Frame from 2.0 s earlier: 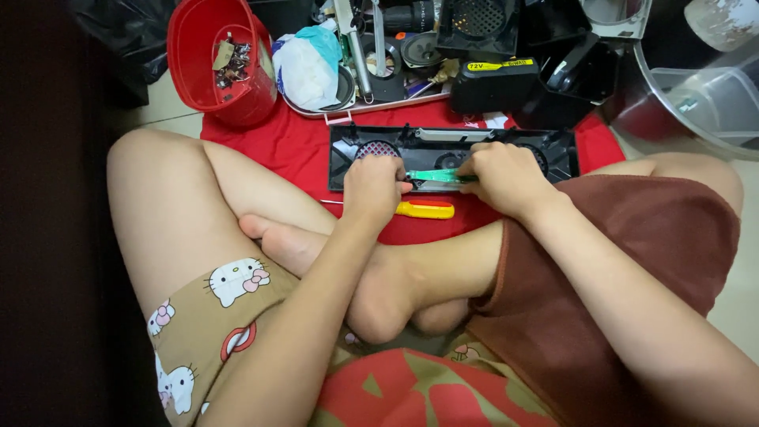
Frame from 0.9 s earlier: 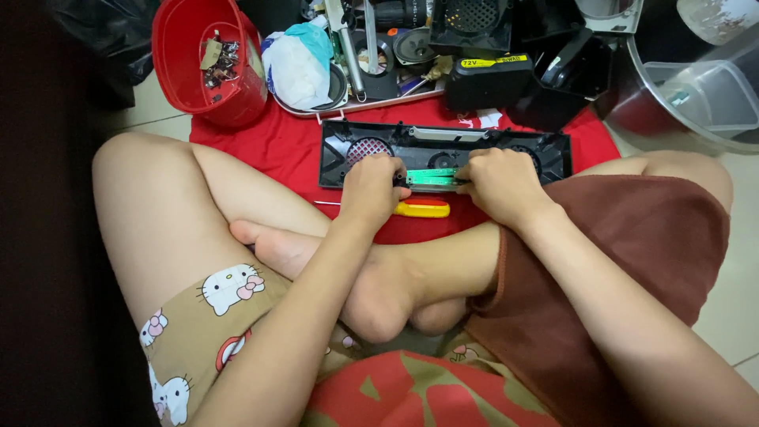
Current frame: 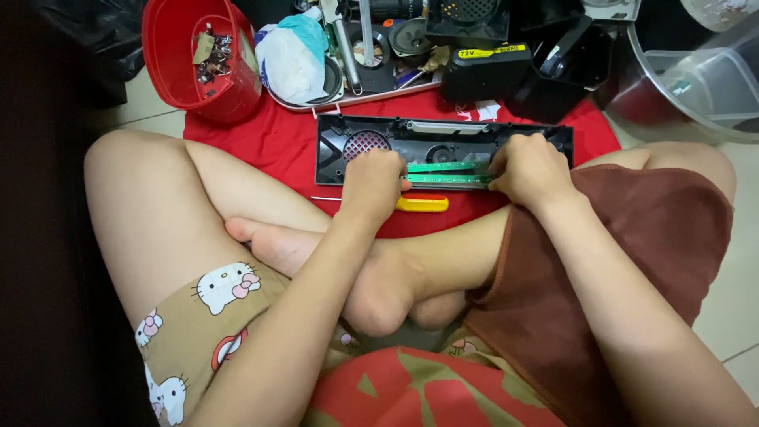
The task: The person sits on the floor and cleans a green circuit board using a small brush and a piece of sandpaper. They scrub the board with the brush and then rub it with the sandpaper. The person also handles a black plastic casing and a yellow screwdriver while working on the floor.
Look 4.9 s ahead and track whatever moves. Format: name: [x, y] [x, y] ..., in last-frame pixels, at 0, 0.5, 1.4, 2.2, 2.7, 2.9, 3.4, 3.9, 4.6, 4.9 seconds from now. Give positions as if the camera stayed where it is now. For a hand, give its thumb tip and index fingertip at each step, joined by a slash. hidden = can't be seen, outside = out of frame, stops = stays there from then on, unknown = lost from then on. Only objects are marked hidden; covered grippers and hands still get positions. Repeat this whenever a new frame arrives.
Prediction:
green circuit board strip: [434, 167] [434, 167] [434, 167] [434, 167] [438, 167] [441, 142] [406, 131] [402, 134] [417, 140] [414, 141]
left hand: [405, 185]/[400, 175] [405, 186]/[400, 177] [424, 184]/[426, 170] [429, 213]/[441, 199] [430, 212]/[438, 199] [434, 213]/[440, 202] [432, 153]/[419, 144] [433, 154]/[434, 133] [411, 140]/[417, 127] [407, 141]/[414, 127]
right hand: [494, 185]/[495, 175] [494, 186]/[492, 177] [491, 182]/[491, 165] [469, 158]/[474, 149] [471, 166]/[469, 161] [479, 145]/[478, 140] [447, 151]/[446, 156] [447, 153]/[444, 155] [441, 172]/[426, 171] [441, 169]/[426, 171]

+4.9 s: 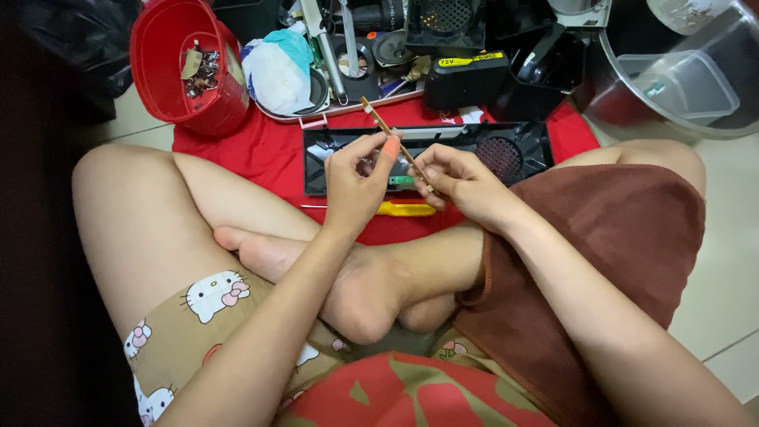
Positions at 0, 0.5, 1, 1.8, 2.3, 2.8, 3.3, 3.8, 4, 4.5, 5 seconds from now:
green circuit board strip: [397, 145] [402, 145] [434, 103] [420, 128] [420, 126] [421, 124] [420, 128] stops
left hand: [392, 146]/[398, 132] [410, 160]/[415, 154] [379, 147]/[379, 140] [388, 154]/[386, 125] [396, 168]/[388, 150] [393, 171]/[386, 152] [398, 165]/[392, 141] [398, 169]/[391, 148] [400, 172]/[390, 151] [401, 168]/[388, 151] [407, 167]/[392, 133]
right hand: [427, 171]/[411, 174] [416, 170]/[407, 165] [444, 114]/[440, 100] [426, 134]/[424, 125] [427, 131]/[425, 124] [428, 130]/[424, 122] [425, 132]/[423, 125] [430, 129]/[427, 122] [428, 130]/[426, 123] [427, 129]/[424, 122] [426, 133]/[426, 130]

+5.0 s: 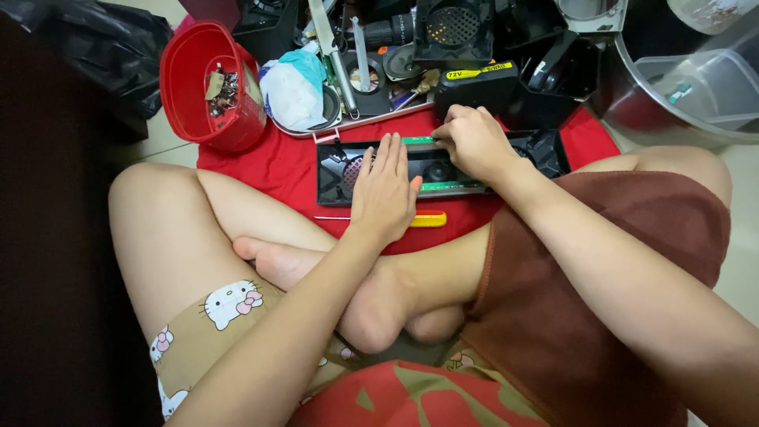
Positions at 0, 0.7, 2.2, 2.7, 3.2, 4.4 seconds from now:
left hand: [418, 177]/[402, 145] [424, 186]/[394, 161] [429, 183]/[399, 154] [433, 187]/[407, 149] [435, 190]/[405, 149] [423, 191]/[405, 147]
right hand: [438, 143]/[437, 140] [404, 142]/[404, 140] [467, 146]/[470, 125] [488, 146]/[486, 135] [484, 146]/[484, 135] [441, 191]/[450, 132]

